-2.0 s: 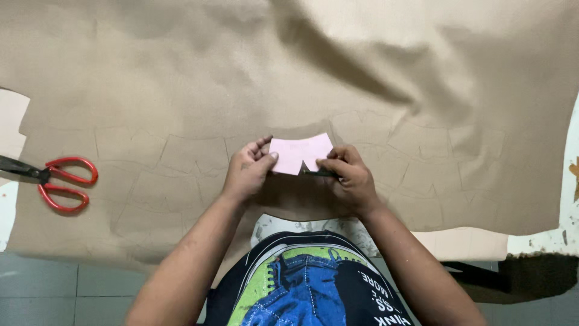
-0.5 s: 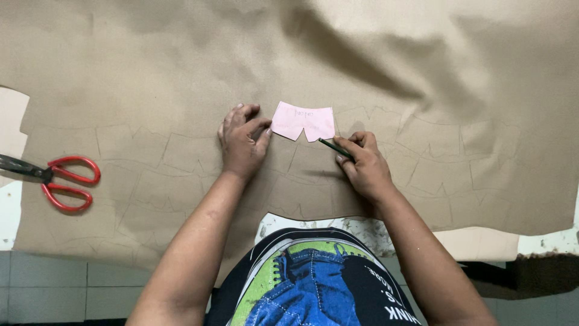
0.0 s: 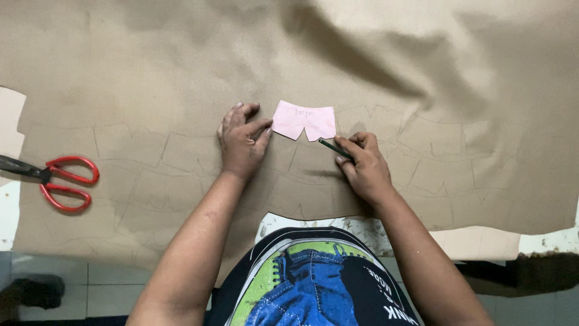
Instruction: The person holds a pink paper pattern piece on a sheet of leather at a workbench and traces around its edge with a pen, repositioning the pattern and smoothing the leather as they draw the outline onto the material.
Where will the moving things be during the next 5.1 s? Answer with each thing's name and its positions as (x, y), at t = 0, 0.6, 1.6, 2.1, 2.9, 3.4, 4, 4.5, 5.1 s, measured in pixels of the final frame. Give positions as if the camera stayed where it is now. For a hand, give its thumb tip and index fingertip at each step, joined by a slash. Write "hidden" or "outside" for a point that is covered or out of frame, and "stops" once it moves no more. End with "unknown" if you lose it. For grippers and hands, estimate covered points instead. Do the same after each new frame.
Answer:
pink paper pattern piece: (304, 120) (302, 120) (302, 120) (302, 120) (302, 116) (285, 122) (294, 113) (304, 113) (318, 116)
dark green pen: (337, 149) (338, 150) (335, 152) (335, 152) (362, 84) (278, 96) (299, 80) (358, 91) (365, 135)
left hand: (270, 133)/(270, 124) (268, 131)/(269, 123) (263, 133)/(270, 124) (269, 132)/(269, 123) (315, 153)/(314, 127) (321, 159)/(312, 130) (319, 153)/(316, 124) (317, 147)/(318, 123) (318, 117)/(314, 126)
right hand: (339, 160)/(337, 139) (341, 162)/(336, 144) (336, 164)/(335, 140) (337, 164)/(336, 140) (346, 99)/(345, 98) (267, 106)/(270, 104) (286, 86)/(289, 85) (344, 95)/(346, 94) (349, 136)/(350, 132)

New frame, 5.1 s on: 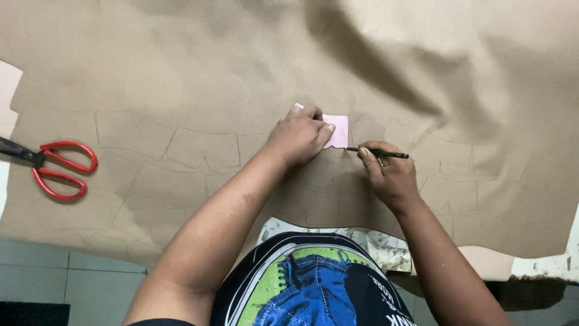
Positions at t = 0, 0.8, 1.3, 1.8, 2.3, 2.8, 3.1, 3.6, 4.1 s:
pink paper pattern piece: (332, 128) (334, 128) (333, 126) (332, 124) (316, 122) (316, 121) (316, 121) (316, 121) (323, 120)
dark green pen: (378, 152) (344, 148) (334, 147) (320, 144) (340, 139) (354, 190) (362, 186) (362, 145) (346, 111)
left hand: (332, 129)/(325, 136) (331, 111)/(323, 128) (331, 105)/(323, 125) (327, 89)/(327, 120) (290, 141)/(293, 129) (206, 204)/(190, 176) (212, 202)/(200, 174) (209, 204)/(210, 182) (205, 184)/(209, 174)
right hand: (362, 151)/(363, 147) (331, 149)/(332, 144) (320, 149)/(322, 143) (306, 146)/(308, 139) (344, 154)/(343, 140) (360, 197)/(360, 178) (361, 190)/(364, 177) (344, 149)/(368, 131) (340, 137)/(349, 112)

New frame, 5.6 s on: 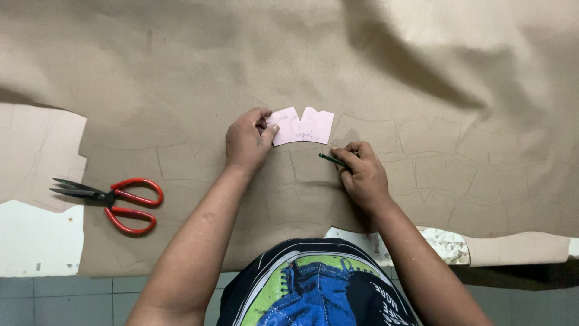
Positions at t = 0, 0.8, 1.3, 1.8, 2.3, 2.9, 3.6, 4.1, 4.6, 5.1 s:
pink paper pattern piece: (301, 127) (302, 127) (302, 128) (301, 126) (291, 118) (278, 128) (293, 123) (298, 125) (301, 123) (316, 127)
dark green pen: (337, 161) (331, 160) (332, 162) (330, 158) (293, 126) (278, 103) (320, 106) (337, 99) (363, 112) (357, 147)
left hand: (276, 128)/(269, 114) (276, 130)/(269, 118) (277, 129)/(268, 119) (287, 140)/(292, 134) (323, 167)/(311, 136) (323, 169)/(314, 140) (321, 168)/(322, 137) (320, 171)/(320, 134) (324, 149)/(318, 132) (323, 111)/(316, 128)
right hand: (341, 166)/(334, 151) (330, 169)/(329, 145) (330, 170)/(329, 148) (334, 171)/(330, 150) (282, 134)/(282, 129) (262, 112)/(266, 108) (304, 109)/(308, 107) (322, 102)/(324, 100) (348, 114)/(350, 109) (340, 149)/(342, 143)

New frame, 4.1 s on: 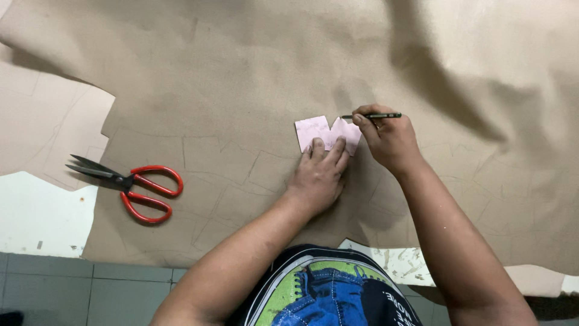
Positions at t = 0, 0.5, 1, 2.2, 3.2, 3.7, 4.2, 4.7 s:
pink paper pattern piece: (328, 135) (331, 134) (346, 139) (315, 141) (263, 124) stops
dark green pen: (372, 116) (395, 132) (385, 165) (352, 144) (297, 157) (300, 159) (296, 158) (297, 150)
left hand: (340, 182)/(346, 147) (349, 162)/(343, 144) (354, 125)/(341, 139) (293, 143)/(282, 138) (224, 126)/(229, 114) (229, 136)/(226, 120) (232, 136)/(226, 121) (218, 133)/(226, 122)
right hand: (357, 116)/(358, 114) (379, 132)/(382, 127) (368, 164)/(369, 159) (344, 155)/(350, 151) (299, 170)/(293, 147) (298, 170)/(299, 146) (299, 167)/(296, 144) (297, 156)/(298, 143)

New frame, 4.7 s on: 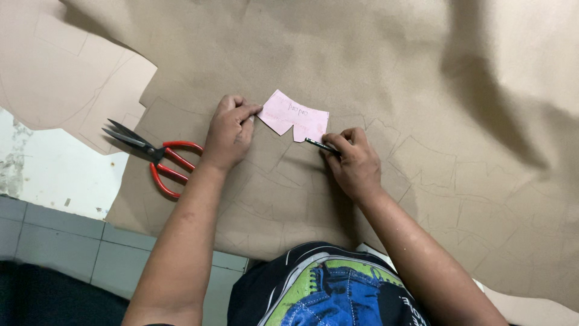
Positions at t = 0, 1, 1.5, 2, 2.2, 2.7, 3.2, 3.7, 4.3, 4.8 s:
pink paper pattern piece: (294, 116) (295, 117) (294, 118) (294, 117) (295, 117) (276, 115) (285, 113) (291, 114) (298, 115) (301, 116)
dark green pen: (325, 147) (325, 148) (322, 154) (323, 154) (325, 153) (287, 88) (284, 72) (330, 93) (355, 135) (344, 147)
left hand: (250, 119)/(259, 109) (288, 136)/(281, 114) (288, 136)/(277, 113) (288, 135)/(280, 116) (286, 138)/(285, 121) (302, 145)/(301, 123) (305, 144)/(302, 121) (306, 143)/(306, 119) (307, 143)/(308, 119) (302, 134)/(307, 120)
right hand: (324, 153)/(327, 140) (327, 150)/(329, 137) (324, 148)/(329, 134) (325, 146)/(329, 135) (327, 154)/(328, 139) (274, 100)/(275, 97) (272, 82)/(279, 83) (313, 99)/(317, 97) (339, 135)/(341, 129) (327, 147)/(330, 143)

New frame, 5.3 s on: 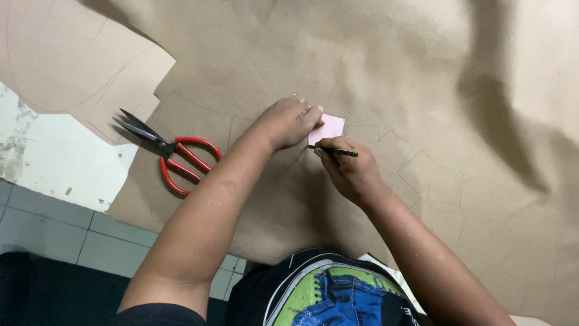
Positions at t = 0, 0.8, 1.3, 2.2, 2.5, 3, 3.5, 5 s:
pink paper pattern piece: (324, 126) (316, 126) (329, 123) (310, 122) (310, 122) (310, 122) (298, 138) (249, 98)
dark green pen: (334, 150) (322, 146) (298, 134) (374, 232) (375, 230) (349, 160) (334, 123) (271, 138)
left hand: (317, 110)/(315, 125) (322, 90)/(317, 122) (322, 85)/(321, 117) (240, 216)/(244, 187) (236, 218)/(238, 189) (232, 193)/(238, 166) (224, 170)/(227, 156) (219, 99)/(217, 73)
right hand: (317, 152)/(320, 146) (307, 150)/(308, 143) (283, 132)/(278, 120) (374, 232)/(382, 217) (374, 235)/(380, 221) (337, 164)/(356, 146) (324, 147)/(334, 142) (272, 151)/(275, 129)

